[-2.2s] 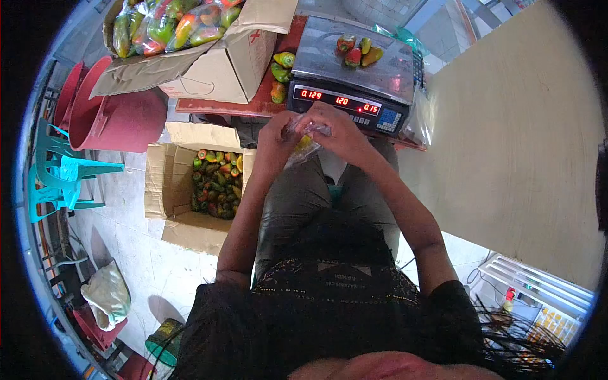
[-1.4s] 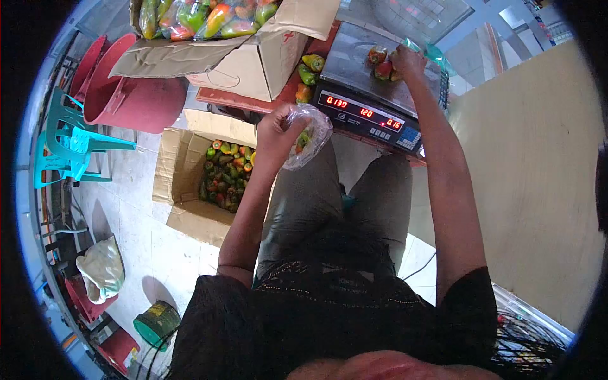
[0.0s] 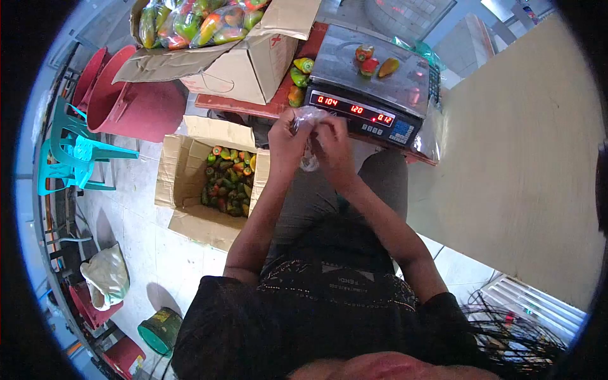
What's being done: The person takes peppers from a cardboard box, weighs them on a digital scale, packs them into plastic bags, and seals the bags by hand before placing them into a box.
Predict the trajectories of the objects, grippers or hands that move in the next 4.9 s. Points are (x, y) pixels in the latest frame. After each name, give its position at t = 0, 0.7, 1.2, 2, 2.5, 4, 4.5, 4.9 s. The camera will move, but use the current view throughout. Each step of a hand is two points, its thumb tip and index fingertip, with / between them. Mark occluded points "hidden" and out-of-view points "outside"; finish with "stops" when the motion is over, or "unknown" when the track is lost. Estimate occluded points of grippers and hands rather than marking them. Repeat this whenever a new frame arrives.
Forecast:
clear plastic bag of peppers: (308, 139) (288, 127) (296, 130) (303, 137) (272, 127) (319, 117) (288, 143) (278, 126)
left hand: (311, 120)/(309, 121) (281, 108)/(283, 110) (288, 110)/(291, 112) (307, 127)/(310, 119) (265, 115)/(270, 107) (323, 122)/(319, 100) (326, 141)/(318, 114) (278, 114)/(275, 91)
right hand: (312, 142)/(314, 124) (361, 72)/(370, 57) (368, 72)/(379, 59) (305, 142)/(306, 128) (356, 61)/(356, 43) (327, 131)/(327, 120) (313, 153)/(308, 143) (385, 70)/(380, 50)

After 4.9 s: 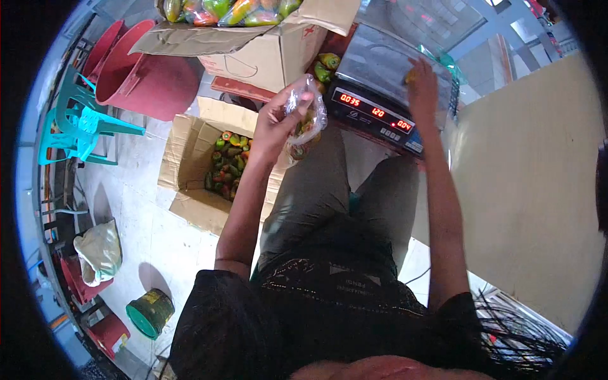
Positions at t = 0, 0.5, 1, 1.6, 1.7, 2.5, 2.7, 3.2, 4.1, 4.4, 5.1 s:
clear plastic bag of peppers: (305, 120) (289, 105) (330, 130) (321, 136) (319, 137) (340, 140) (334, 136) (375, 176) (422, 178) (408, 177) (398, 162)
left hand: (307, 107)/(306, 83) (287, 99)/(285, 74) (356, 138)/(352, 115) (352, 142)/(346, 115) (352, 145)/(348, 117) (336, 118)/(345, 103) (347, 115)/(357, 98) (385, 160)/(405, 146) (419, 140)/(419, 138) (427, 141)/(424, 131) (445, 144)/(448, 130)
right hand: (414, 78)/(411, 58) (409, 81)/(413, 66) (344, 129)/(349, 119) (342, 140)/(346, 122) (343, 143)/(348, 124) (362, 137)/(367, 124) (369, 144)/(376, 135) (394, 188)/(396, 125) (450, 168)/(449, 159) (452, 171)/(454, 164) (405, 169)/(405, 139)

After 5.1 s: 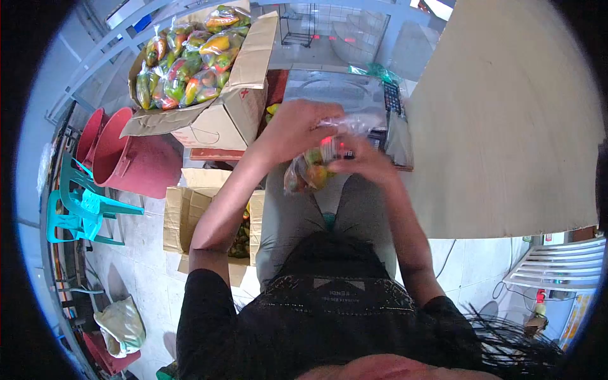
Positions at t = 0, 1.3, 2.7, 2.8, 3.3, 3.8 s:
clear plastic bag of peppers: (317, 161) (325, 160) (316, 170) (314, 170) (309, 165) (305, 179)
left hand: (338, 131)/(339, 120) (330, 148)/(333, 163) (320, 155)/(322, 156) (322, 156)/(322, 150) (311, 155)/(310, 151) (311, 171)/(305, 166)
right hand: (330, 166)/(327, 145) (388, 103)/(391, 90) (328, 142)/(329, 133) (331, 138)/(336, 130) (328, 120)/(315, 105) (324, 164)/(325, 157)

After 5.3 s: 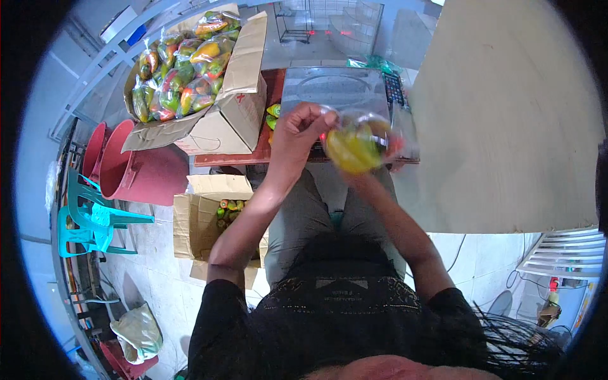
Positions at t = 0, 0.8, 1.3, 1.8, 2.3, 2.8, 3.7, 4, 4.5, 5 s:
clear plastic bag of peppers: (361, 142) (322, 139) (357, 186) (349, 155) (337, 174) (377, 182) (329, 176) (329, 198) (359, 168) (297, 187)
left hand: (335, 117)/(332, 121) (312, 134)/(306, 136) (346, 173)/(344, 169) (335, 134)/(331, 136) (335, 161)/(333, 155) (369, 145)/(368, 143) (324, 161)/(322, 158) (329, 178)/(327, 171) (339, 148)/(337, 146) (292, 178)/(290, 177)
right hand: (326, 146)/(327, 132) (353, 148)/(354, 143) (374, 141)/(369, 136) (335, 169)/(326, 176) (355, 161)/(359, 162) (368, 158)/(360, 141) (338, 161)/(339, 156) (341, 156)/(342, 157) (338, 173)/(328, 166) (302, 172)/(304, 172)

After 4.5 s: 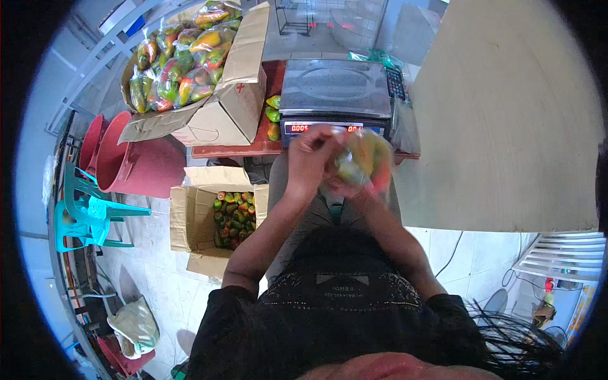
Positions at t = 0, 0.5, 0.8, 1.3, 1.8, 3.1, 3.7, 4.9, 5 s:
clear plastic bag of peppers: (361, 161) (297, 180) (291, 180) (285, 183) (275, 182) (281, 179) (312, 166) (377, 175) (379, 173)
left hand: (342, 140)/(339, 138) (291, 171)/(289, 169) (280, 168)/(278, 167) (274, 176)/(273, 171) (273, 184)/(271, 174) (278, 176)/(274, 176) (305, 157)/(301, 153) (376, 166)/(372, 160) (375, 167)/(373, 158)
right hand: (339, 166)/(329, 159) (302, 164)/(304, 164) (286, 160)/(292, 166) (279, 166)/(281, 164) (278, 173)/(281, 170) (284, 173)/(283, 168) (312, 154)/(311, 146) (379, 164)/(382, 161) (380, 159)/(382, 159)

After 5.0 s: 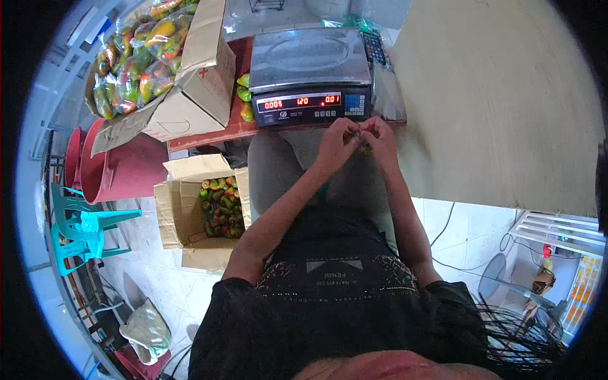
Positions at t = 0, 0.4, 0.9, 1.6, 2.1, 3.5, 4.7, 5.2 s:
clear plastic bag of peppers: (362, 145) (365, 145) (361, 150) (358, 160) (345, 173) (326, 171) (308, 144) (325, 149)
left hand: (357, 138)/(354, 129) (363, 141)/(360, 135) (356, 142)/(358, 135) (355, 144)/(356, 134) (341, 149)/(341, 151) (323, 143)/(324, 154) (287, 131)/(303, 127) (316, 148)/(319, 133)
right hand: (361, 130)/(364, 129) (368, 136)/(368, 132) (362, 140)/(366, 135) (360, 134)/(365, 137) (349, 134)/(351, 137) (326, 135)/(329, 143) (330, 127)/(311, 133) (334, 138)/(325, 136)

